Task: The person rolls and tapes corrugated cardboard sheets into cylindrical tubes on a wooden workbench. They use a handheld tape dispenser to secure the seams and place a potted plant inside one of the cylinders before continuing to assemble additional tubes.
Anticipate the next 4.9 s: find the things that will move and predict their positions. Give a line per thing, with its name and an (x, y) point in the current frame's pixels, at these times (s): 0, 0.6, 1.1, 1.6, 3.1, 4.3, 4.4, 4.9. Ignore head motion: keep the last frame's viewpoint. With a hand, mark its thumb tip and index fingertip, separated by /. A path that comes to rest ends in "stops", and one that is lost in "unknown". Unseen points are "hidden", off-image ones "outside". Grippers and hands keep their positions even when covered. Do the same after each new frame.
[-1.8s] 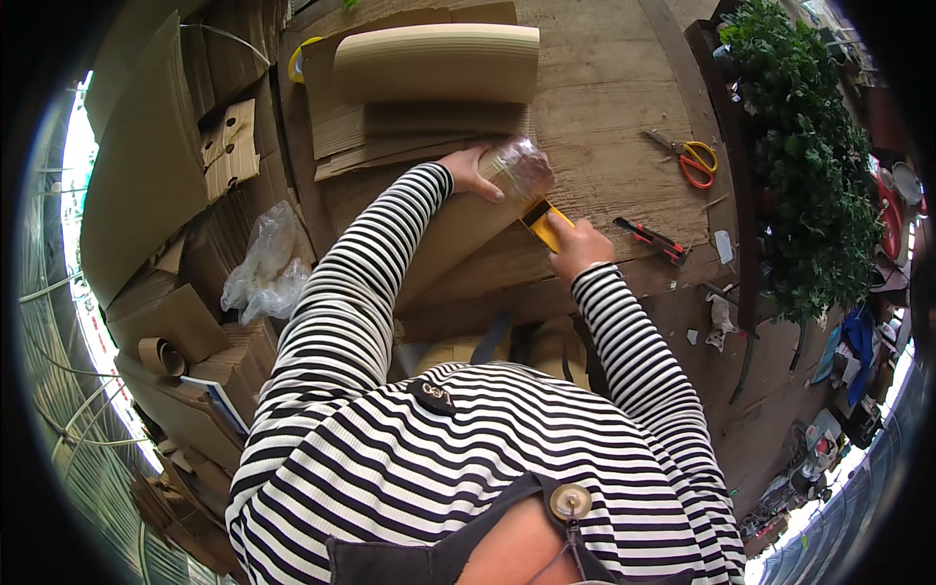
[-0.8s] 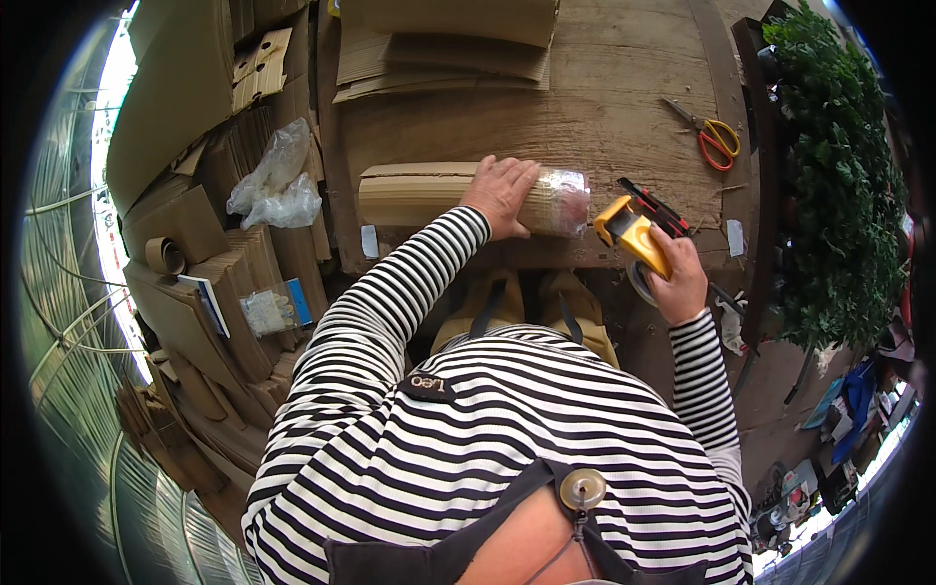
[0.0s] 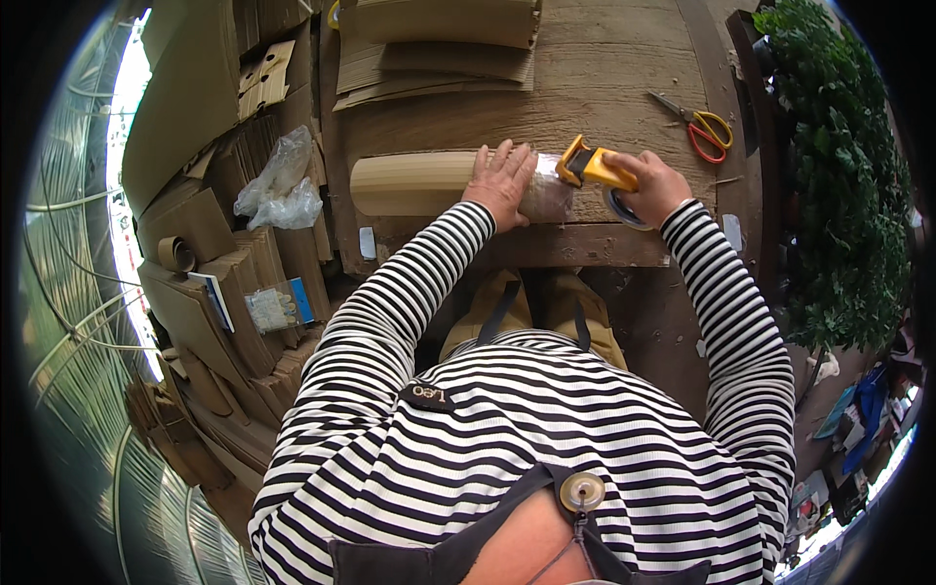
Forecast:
cardboard tube wrapped around a potted plant: (461, 186) (471, 153) (463, 165) (454, 220) (464, 187) (488, 170) (485, 179) (508, 258)
yellow tape dispenser: (603, 175) (571, 303) (509, 252) (521, 207) (470, 273) (601, 325) (609, 311) (660, 282)
left hand: (525, 218)/(533, 155) (534, 176)/(545, 125) (541, 205)/(547, 148) (512, 260)/(482, 189) (533, 192)/(538, 141) (392, 125)/(401, 97) (409, 131)/(415, 108) (484, 196)/(472, 188)
right hand: (620, 190)/(610, 159) (574, 320)/(586, 286) (506, 250)/(506, 226) (559, 219)/(530, 196) (472, 276)/(471, 250) (593, 338)/(623, 311) (601, 325)/(632, 296) (659, 308)/(690, 268)

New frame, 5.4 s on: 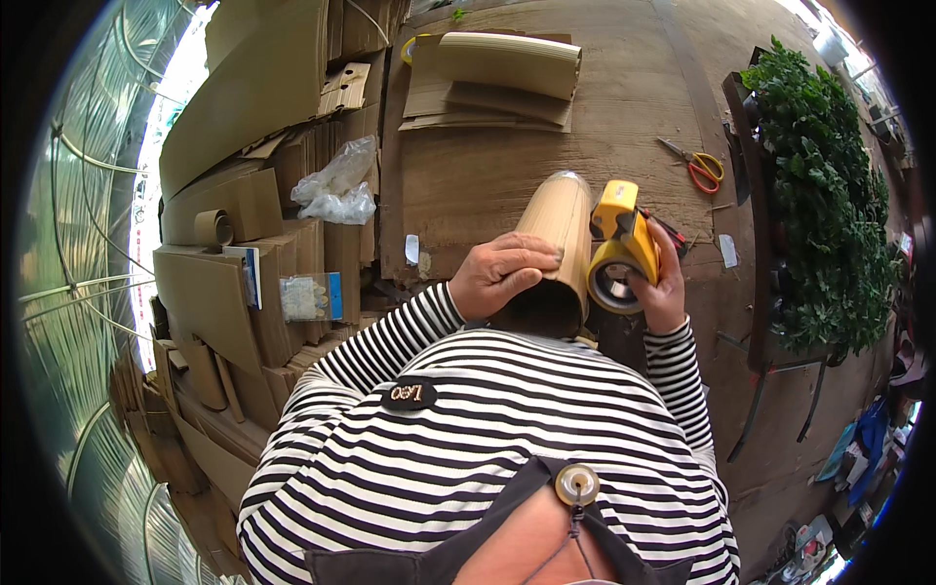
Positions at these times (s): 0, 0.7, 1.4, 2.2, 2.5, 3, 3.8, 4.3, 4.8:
cardboard tube wrapped around a potted plant: (553, 252) (539, 247) (541, 261) (521, 250) (494, 246) (466, 250) (444, 240) (435, 123) (435, 105)
yellow tape dispenser: (622, 250) (610, 248) (601, 268) (608, 279) (548, 248) (507, 253) (564, 252) (593, 197) (587, 242)
left hand: (536, 273)/(551, 263) (542, 194)/(548, 204) (503, 294)/(507, 305) (463, 282)/(471, 254) (451, 308)/(447, 276) (428, 313)/(423, 283) (404, 278)/(400, 243) (409, 124)/(417, 140) (430, 250)/(418, 246)
right hand: (630, 276)/(647, 222) (638, 281)/(631, 226) (619, 288)/(605, 238) (629, 290)/(609, 246) (575, 255)/(546, 216) (531, 260)/(498, 224) (577, 260)/(566, 232) (587, 202)/(594, 195) (587, 248)/(589, 254)

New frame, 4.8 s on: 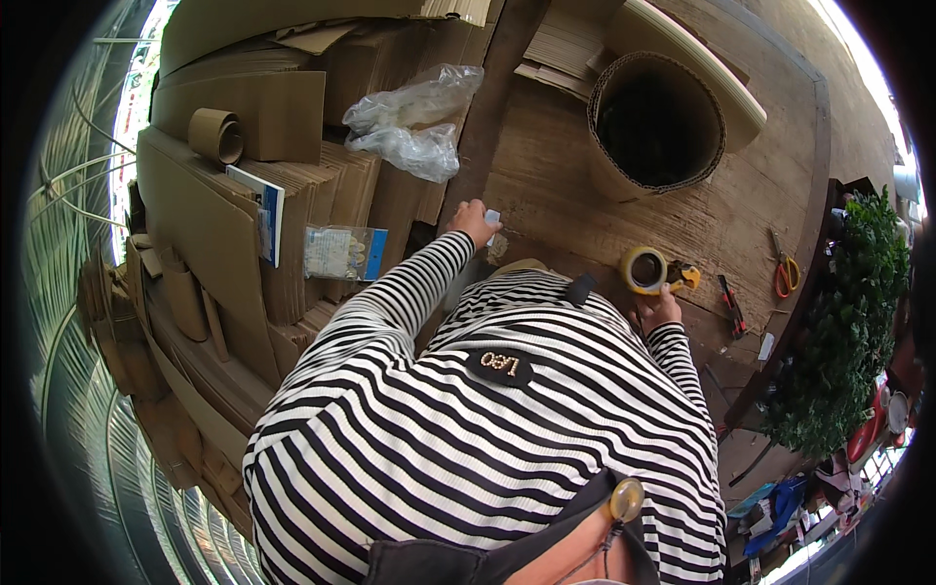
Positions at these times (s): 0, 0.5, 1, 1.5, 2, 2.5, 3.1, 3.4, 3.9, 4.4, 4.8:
cardboard tube wrapped around a potted plant: (651, 129) (651, 129) (651, 129) (650, 143) (647, 134) (651, 132) (838, 171) (876, 148) (862, 98) stops
white paper label: (491, 221) (540, 220) (688, 262) (771, 118) (686, 66) (720, 97) hidden hidden hidden hidden hidden
left hand: (499, 227)/(482, 213) (541, 235)/(541, 221) (649, 185)/(653, 162) (666, 95)/(691, 85) (644, 85)/(679, 84) (649, 102)/(681, 92) (588, 197)/(593, 185) (630, 331)/(628, 311) (607, 369)/(604, 353) (617, 320)/(612, 303) (619, 107)/(614, 106)
right hand: (661, 285)/(656, 286) (635, 286)/(648, 251) (699, 271)/(708, 264) (769, 132)/(784, 140) (700, 87)/(716, 81) (656, 212)/(670, 194) (872, 153)/(865, 153) unknown

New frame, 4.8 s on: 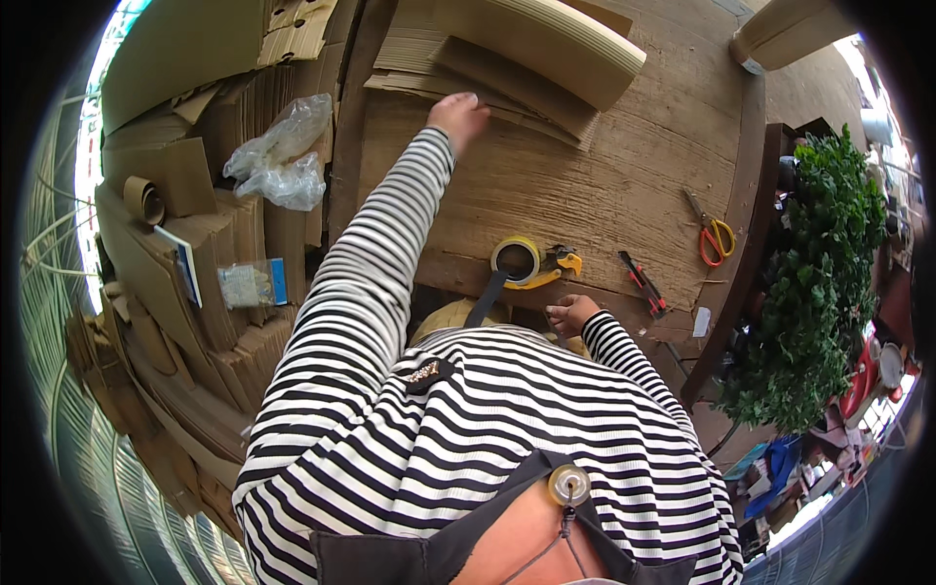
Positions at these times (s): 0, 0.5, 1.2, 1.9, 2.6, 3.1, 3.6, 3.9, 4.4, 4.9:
yellow tape dispenser: (532, 265) (528, 266) (647, 209) (627, 201) stops
roll of corrugated cardboard: (544, 44) (544, 44) (485, 94) (477, 233) (481, 225) (488, 189) (489, 162) (496, 138) (500, 126) (489, 156)
long narrow corrugated cardboard sheet: hidden hidden (593, 35) (576, 57) (562, 65) (605, 87) outside (461, 246) (464, 202) (642, 19)
left hand: (473, 95)/(474, 94) (489, 68)/(493, 71) (427, 292)/(433, 286) (438, 314)/(441, 309) (444, 310)/(447, 302) (443, 289)/(445, 283) (439, 272)/(442, 262) (440, 280)/(439, 266) (459, 298)/(471, 302) (446, 197)/(436, 181)
right hand: (546, 306)/(554, 306) (525, 274)/(527, 285) (664, 207)/(678, 217) (550, 103)/(592, 79) (559, 88)/(574, 49) (639, 64)/(634, 59) (746, 101)/(740, 90) (592, 215)/(588, 215) (582, 189)/(578, 181) (710, 102)/(705, 94)

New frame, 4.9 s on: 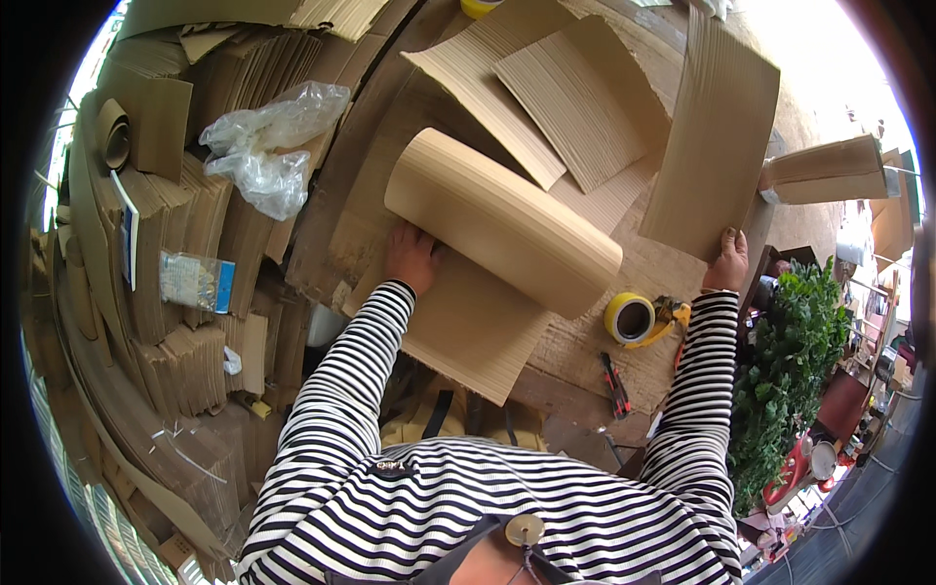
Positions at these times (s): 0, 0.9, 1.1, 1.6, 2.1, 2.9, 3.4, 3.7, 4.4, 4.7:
roll of corrugated cardboard: (502, 222) (502, 221) (499, 229) (496, 233) (499, 230) (502, 227) (489, 186) (524, 188) (570, 128) (570, 128)
long narrow corrugated cardboard sheet: (712, 139) (698, 208) stops
small corrugated cardboard sheet: (575, 110) (575, 110) (575, 110) (557, 104) (688, 117) (667, 144) stops
large corrugated cardboard sheet: (497, 88) (497, 88) (497, 88) (497, 88) (497, 88) (695, 32) (465, 319) (433, 312) (496, 235) (496, 225)
left hand: (437, 250)/(431, 229) (443, 251)/(434, 228) (438, 255)/(430, 231) (440, 257)/(428, 232) (440, 255)/(429, 232) (444, 252)/(435, 232) (409, 239)/(402, 215) (390, 244)/(393, 222) (388, 228)/(372, 208) (488, 296)/(490, 258)
right hand: (731, 228)/(726, 218) (587, 159)/(590, 148) (622, 129)/(654, 98) (653, 112)/(656, 103) (741, 146)/(749, 130) (748, 127)/(736, 114) (582, 313)/(566, 303) (532, 324)/(524, 317) (596, 237)/(595, 226) (599, 241)/(600, 231)

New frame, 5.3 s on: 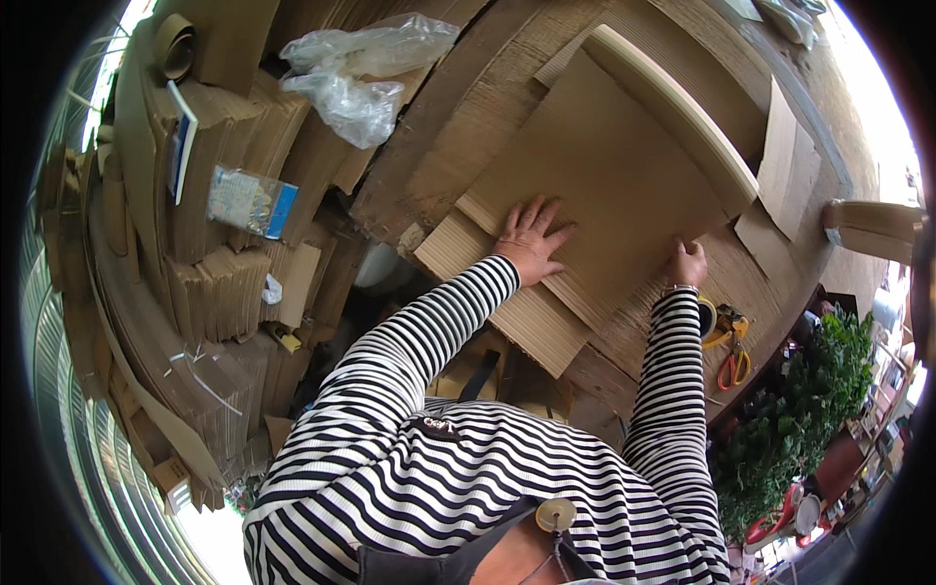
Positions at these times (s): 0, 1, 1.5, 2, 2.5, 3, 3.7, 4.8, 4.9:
roll of corrugated cardboard: (676, 117) (679, 94) (698, 115) (722, 143) (690, 105) stops
large corrugated cardboard sheet: (592, 190) (581, 193) (588, 200) (589, 201) (611, 200) (624, 207) stops
left hand: (560, 267)/(572, 227) (552, 266)/(563, 230) (549, 270)/(562, 228) (549, 274)/(564, 230) (546, 271)/(578, 213) (529, 255)/(561, 187) (513, 222)/(520, 147) (503, 211)/(520, 142) (504, 215)/(517, 145)
right hand: (674, 240)/(682, 245) (670, 164)/(678, 157) (669, 172)/(677, 158) (659, 158)/(672, 146) (627, 193)/(636, 170) (675, 367)/(684, 358) (661, 449)/(651, 462) (639, 458)/(642, 463) (641, 458)/(643, 462)

